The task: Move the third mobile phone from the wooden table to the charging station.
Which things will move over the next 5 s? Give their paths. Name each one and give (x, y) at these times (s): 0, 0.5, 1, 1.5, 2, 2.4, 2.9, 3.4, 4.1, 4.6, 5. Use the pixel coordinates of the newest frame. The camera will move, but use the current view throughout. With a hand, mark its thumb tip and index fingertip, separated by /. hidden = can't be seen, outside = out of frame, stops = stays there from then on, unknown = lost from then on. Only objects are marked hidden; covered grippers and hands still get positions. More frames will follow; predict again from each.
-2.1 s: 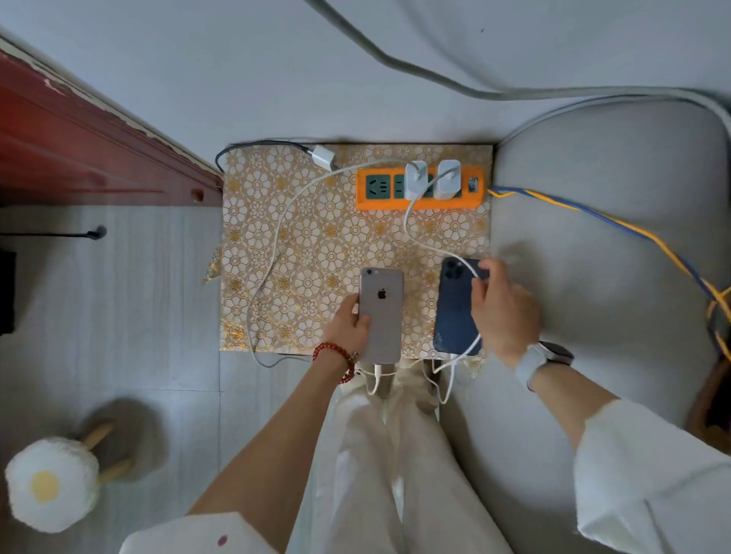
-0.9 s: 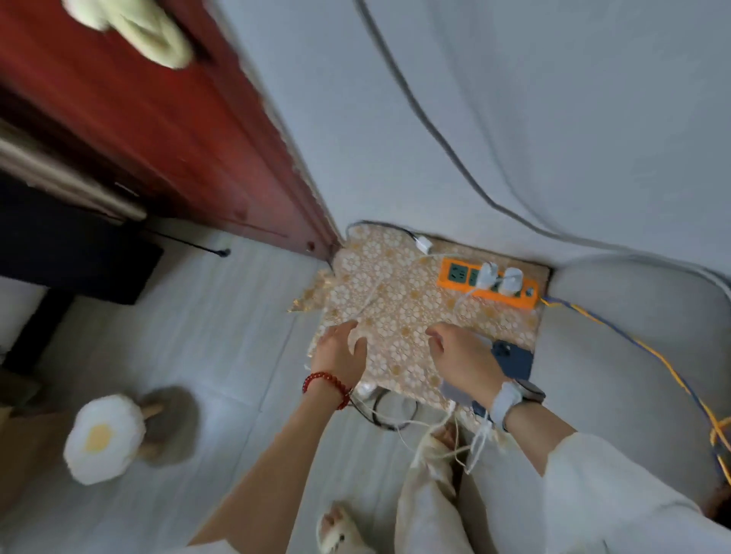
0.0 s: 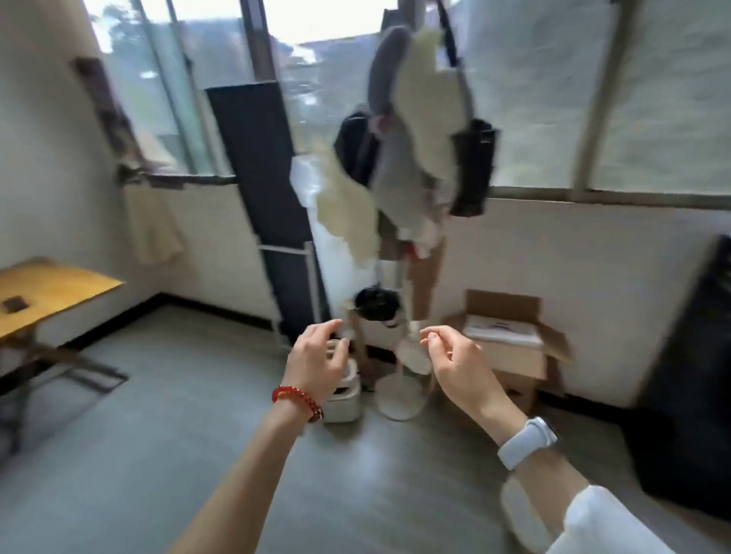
black phone with spider case: (15, 304) (15, 304) (15, 304) (15, 304) (15, 304) (12, 303) (15, 306) (48, 288) (140, 316) (215, 379) (267, 523)
left hand: (343, 338)/(340, 320) (103, 277)/(96, 268) outside outside outside outside outside (22, 292)/(23, 293) (149, 289)/(164, 287) (246, 340)/(265, 338) (320, 458)/(345, 467)
right hand: (431, 335)/(417, 336) (160, 264)/(159, 269) outside/(4, 278) outside (7, 287)/(10, 291) (7, 302)/(25, 302) (5, 310)/(25, 302) (49, 283)/(54, 285) (135, 316)/(140, 322) (204, 384)/(209, 393) (248, 536)/outside

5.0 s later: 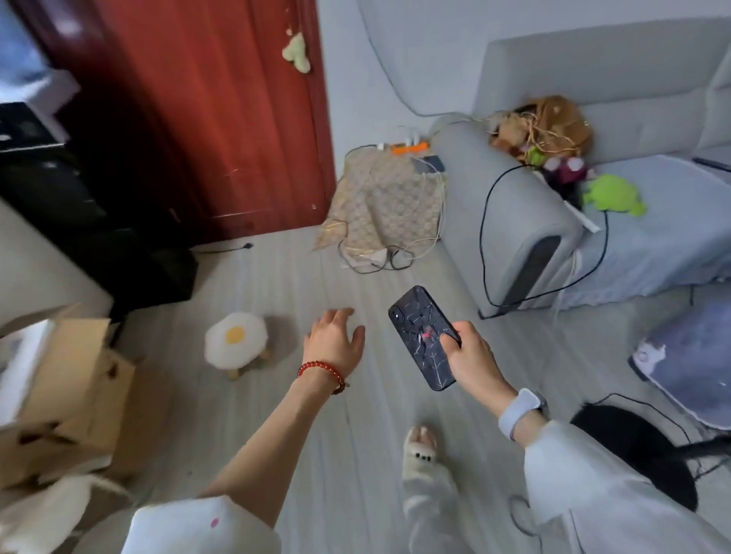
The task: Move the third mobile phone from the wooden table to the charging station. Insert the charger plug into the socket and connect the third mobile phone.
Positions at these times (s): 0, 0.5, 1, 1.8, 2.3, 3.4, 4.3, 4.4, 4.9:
black phone with spider case: (426, 337) (423, 184) (405, 133) (407, 164) stops
small white charger plug: (382, 146) (382, 146) (382, 146) (382, 146) (382, 146) (380, 146) (398, 143) stops
left hand: (358, 325)/(349, 308) (374, 173)/(368, 170) (361, 124)/(357, 124) (394, 167)/(388, 165) (388, 171)/(385, 171) (379, 152)/(376, 145) (396, 142)/(393, 144) stops
right hand: (445, 333)/(446, 330) (433, 176)/(435, 179) (411, 125)/(414, 128) (413, 159)/(412, 162) (410, 159)/(407, 162) (413, 148)/(407, 149) (416, 142)/(413, 135) stops

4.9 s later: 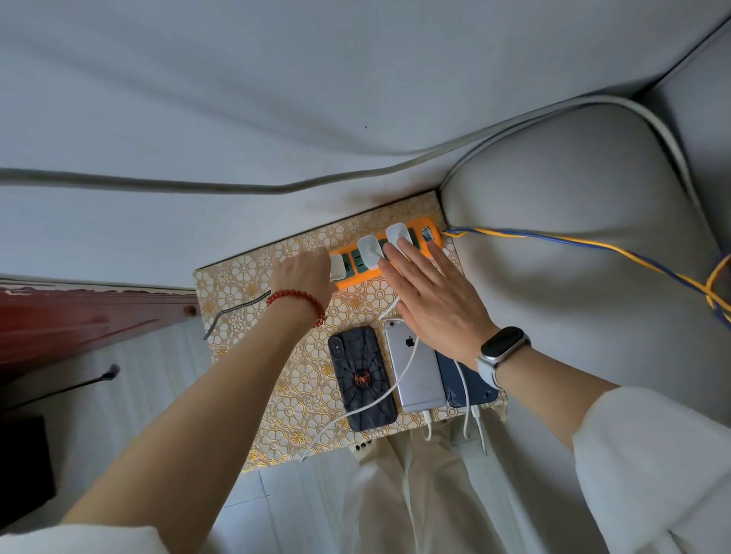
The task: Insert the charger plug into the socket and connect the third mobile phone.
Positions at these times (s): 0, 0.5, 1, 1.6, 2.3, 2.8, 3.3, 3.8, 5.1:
black multi-head charging cable: (228, 310) (231, 308) (232, 310) (240, 316) (256, 370) (184, 454) (116, 477) (150, 488) (197, 510)
left hand: (333, 280)/(319, 266) (345, 268)/(327, 260) (348, 268)/(334, 258) (347, 266)/(336, 259) (203, 422)/(209, 423) outside outside outside outside
right hand: (405, 296)/(388, 259) (405, 301)/(387, 262) (406, 302)/(386, 263) (407, 308)/(387, 266) (327, 375)/(318, 350) (276, 536)/(258, 512) outside outside outside

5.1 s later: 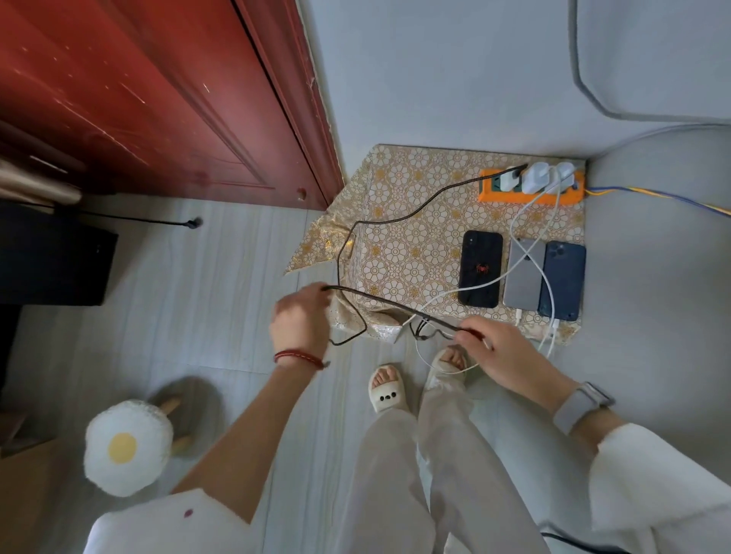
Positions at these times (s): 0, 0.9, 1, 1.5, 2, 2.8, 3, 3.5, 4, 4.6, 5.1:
black multi-head charging cable: (360, 292) (361, 307) (367, 323) (398, 318) (404, 342) (442, 318) (435, 329) (393, 323) (437, 324) (426, 194) (431, 195)
left hand: (314, 297)/(330, 290) (310, 305)/(321, 305) (357, 321)/(361, 310) (376, 313)/(379, 322) (382, 341)/(381, 340) (439, 293)/(441, 282) (431, 299)/(432, 289) (407, 342)/(391, 339) (427, 296)/(429, 293) (463, 289)/(459, 279) (471, 291)/(470, 291)
right hand: (454, 332)/(453, 342) (496, 338)/(486, 346) (479, 337)/(470, 348) (476, 347)/(482, 359) (531, 292)/(533, 280) (441, 319)/(453, 319) (443, 321)/(455, 325) (450, 304)/(455, 319) (498, 291)/(506, 299) (509, 287)/(500, 296) (516, 300)/(510, 314)

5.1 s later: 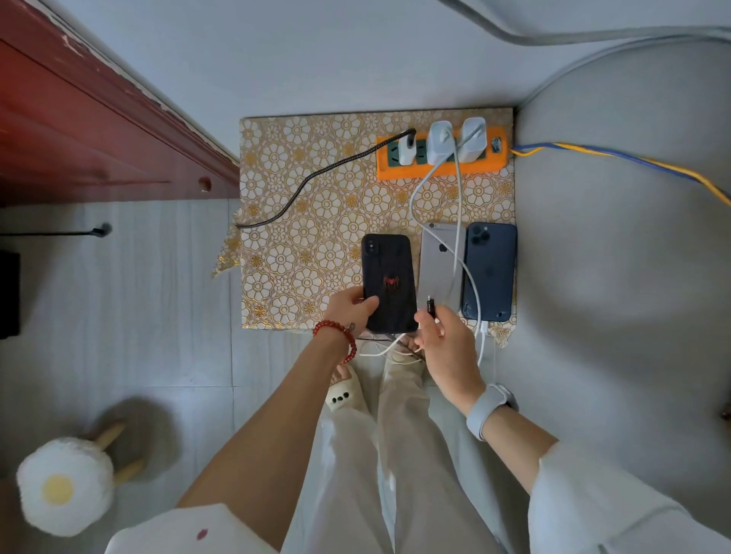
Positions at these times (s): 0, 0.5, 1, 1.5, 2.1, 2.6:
black phone with spider case: (389, 283) (342, 277) (342, 263) (355, 279) (371, 272) (386, 269)
left hand: (373, 301)/(376, 299) (335, 298)/(345, 293) (337, 283)/(348, 277) (345, 302)/(352, 297) (355, 290)/(361, 284) (381, 291)/(362, 267)
right hand: (422, 311)/(418, 328) (378, 331)/(377, 356) (371, 310)/(377, 347) (369, 333)/(358, 358) (434, 285)/(436, 285) (472, 272)/(464, 273)

